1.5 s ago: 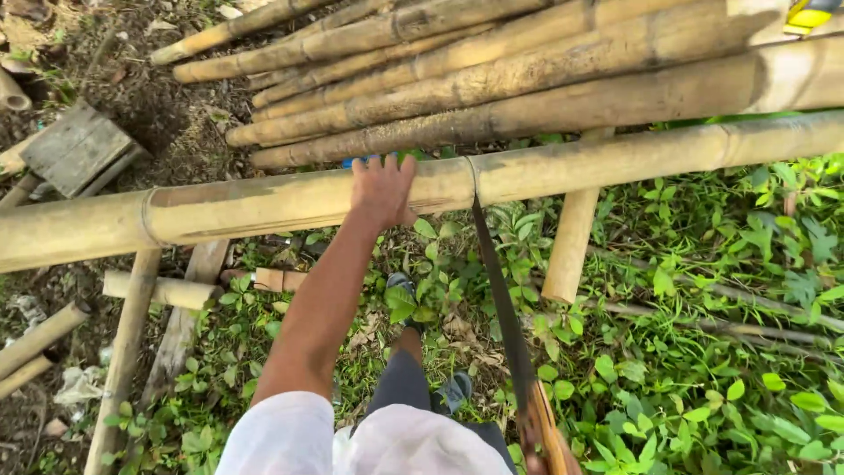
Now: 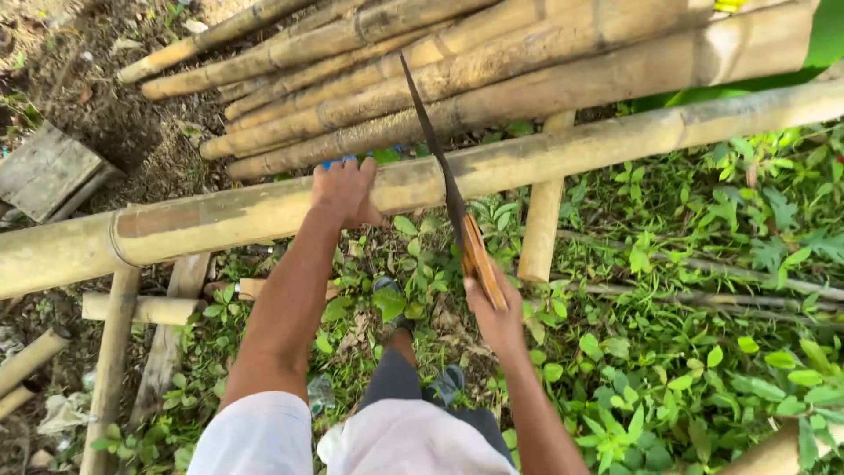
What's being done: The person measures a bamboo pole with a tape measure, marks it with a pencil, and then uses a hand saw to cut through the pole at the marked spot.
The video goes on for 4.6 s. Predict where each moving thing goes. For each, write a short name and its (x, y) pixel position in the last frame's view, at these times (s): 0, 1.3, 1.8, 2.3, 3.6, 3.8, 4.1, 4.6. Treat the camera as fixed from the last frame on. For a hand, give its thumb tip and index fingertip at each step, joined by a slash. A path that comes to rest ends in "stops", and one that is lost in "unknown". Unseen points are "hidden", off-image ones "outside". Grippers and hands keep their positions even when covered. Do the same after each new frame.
hand saw with orange wooden handle: (452, 195) (496, 323) (475, 264) (458, 197) (483, 266) (499, 310) (461, 191) (517, 325)
right hand: (476, 293)/(485, 270) (515, 413)/(527, 379) (504, 370)/(513, 346) (478, 293)/(484, 273) (504, 363)/(510, 339) (518, 386)/(521, 367) (476, 281)/(478, 267) (487, 310)/(495, 283)

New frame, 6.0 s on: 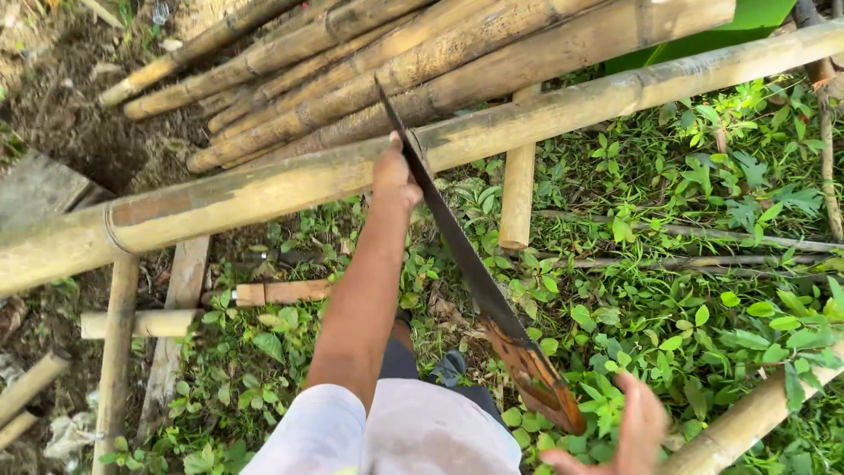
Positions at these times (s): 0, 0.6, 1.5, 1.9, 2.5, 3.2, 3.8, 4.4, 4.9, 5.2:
hand saw with orange wooden handle: (472, 270) (479, 278) (498, 230) (548, 281) (523, 229) (445, 251) (440, 245) (589, 321) (501, 260) (503, 247)
left hand: (397, 138)/(412, 143) (436, 124)/(462, 122) (412, 120)/(420, 136) (400, 153)/(398, 119) (406, 129)/(388, 116) (392, 140)/(403, 146) (393, 126)/(399, 119) (414, 208)/(397, 192) (396, 162)/(383, 171) (393, 167)/(381, 168)
right hand: (541, 448)/(601, 379) (472, 445)/(500, 419) (564, 356)/(581, 317) (674, 396)/(672, 376) (585, 383)/(612, 376) (491, 434)/(500, 390) outside/(489, 409) (581, 413)/(590, 389) (567, 420)/(568, 415) (570, 425)/(578, 401)

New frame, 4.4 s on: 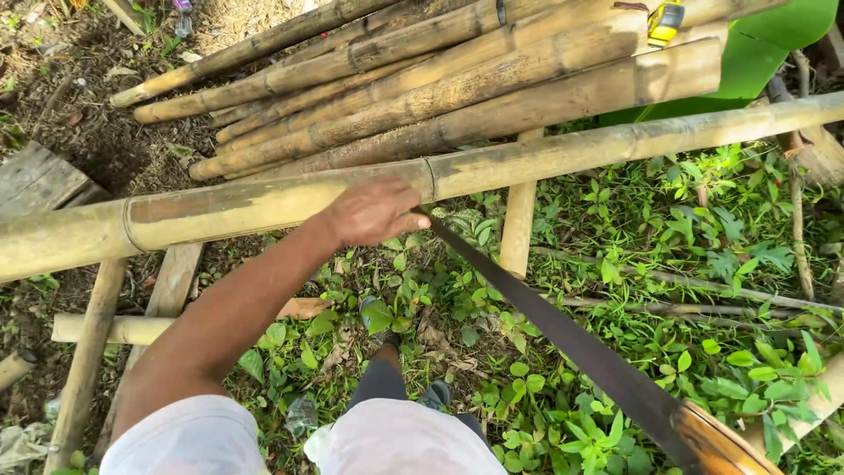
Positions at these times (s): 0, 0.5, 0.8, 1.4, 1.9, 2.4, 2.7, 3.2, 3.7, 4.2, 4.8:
hand saw with orange wooden handle: (580, 346) (501, 282) (504, 270) (458, 256) (454, 259) (474, 256) (564, 316) (489, 262) (484, 305) (452, 239) (464, 216)
left hand: (426, 226)/(410, 210) (411, 183)/(397, 189) (407, 187)/(395, 187) (417, 154)/(450, 163) (419, 155)/(451, 165) (428, 151)/(397, 113) (431, 203)/(406, 191) (408, 172)/(384, 194) (395, 194)/(381, 176) (419, 147)/(423, 137) (430, 116)/(424, 102)
right hand: (567, 436)/(576, 413) (552, 443)/(554, 438) (555, 447)/(564, 424) (478, 461)/(501, 428) (467, 471)/(490, 424) (511, 462)/(531, 412) (530, 406)/(552, 384) (465, 398)/(479, 385) (521, 409)/(533, 392) (475, 439)/(495, 404) (489, 438)/(516, 392)

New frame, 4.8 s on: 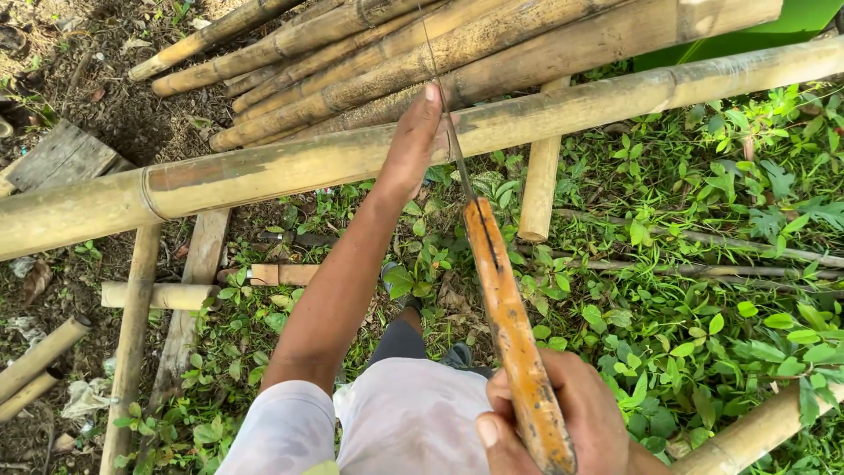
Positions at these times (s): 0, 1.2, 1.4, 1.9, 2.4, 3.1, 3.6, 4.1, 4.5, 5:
hand saw with orange wooden handle: (470, 195) (463, 235) (465, 232) (497, 266) (453, 208) (456, 204) (447, 196) (536, 266) (527, 219) (493, 212)
left hand: (432, 93)/(427, 81) (388, 146)/(363, 164) (388, 148)/(362, 167) (398, 128)/(369, 88) (416, 98)/(412, 96) (415, 97)/(408, 87) (407, 96)/(416, 88) (410, 101)/(392, 47) (429, 155)/(397, 167) (405, 149)/(385, 153)
right hand: (497, 420)/(524, 373) (447, 387)/(460, 373) (451, 381)/(460, 365) (527, 427)/(545, 398) (461, 417)/(490, 381) (475, 418)/(503, 380) (461, 418)/(494, 375) (606, 419)/(622, 401) (534, 371)/(548, 362) (502, 368)/(513, 350)

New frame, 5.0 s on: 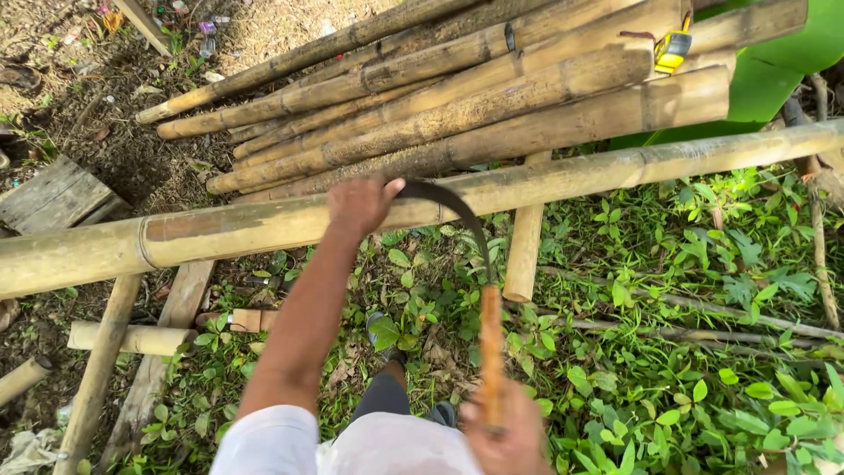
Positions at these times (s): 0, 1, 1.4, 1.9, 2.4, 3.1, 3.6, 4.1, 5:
hand saw with orange wooden handle: (481, 251) (545, 305) (548, 315) (452, 277) (426, 265) (539, 327) (478, 276) (475, 273) (487, 297)
left hand: (398, 186)/(379, 188) (392, 225)/(371, 239) (403, 223)/(378, 233) (375, 160)/(372, 151) (382, 142)/(408, 153) (398, 185)/(385, 162) (408, 188)/(384, 177) (401, 186)/(375, 186) (384, 243)/(366, 186)
right hand: (486, 409)/(497, 391) (690, 461)/(699, 433) (657, 444)/(674, 434) (517, 472)/(526, 432) outside/(471, 439) (630, 419)/(611, 423) outside/(523, 432) (505, 451)/(510, 433) (524, 392)/(526, 391)

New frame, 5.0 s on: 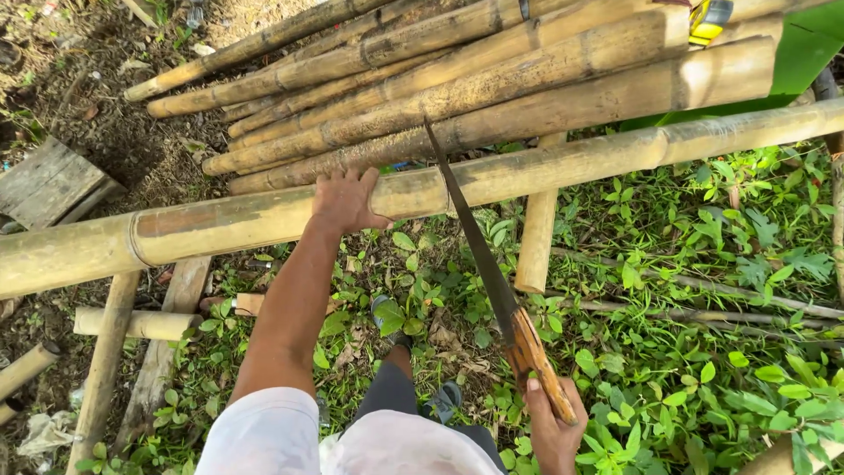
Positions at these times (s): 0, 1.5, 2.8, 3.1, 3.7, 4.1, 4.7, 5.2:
hand saw with orange wooden handle: (497, 288) (453, 220) (445, 197) (490, 327) (491, 316) (452, 190) (500, 342) (494, 330)
left hand: (391, 230)/(371, 169) (382, 236)/(371, 183) (366, 247)/(363, 190) (368, 245)/(364, 187) (369, 241)/(369, 182) (380, 234)/(369, 180) (154, 234)/(175, 240) (151, 241)/(167, 243)
right hand: (534, 387)/(535, 385) (472, 303)/(476, 301) (461, 280)/(465, 282) (509, 415)/(515, 392) (512, 403)/(517, 386) (470, 256)/(471, 261) (515, 406)/(517, 392) (512, 418)/(518, 390)

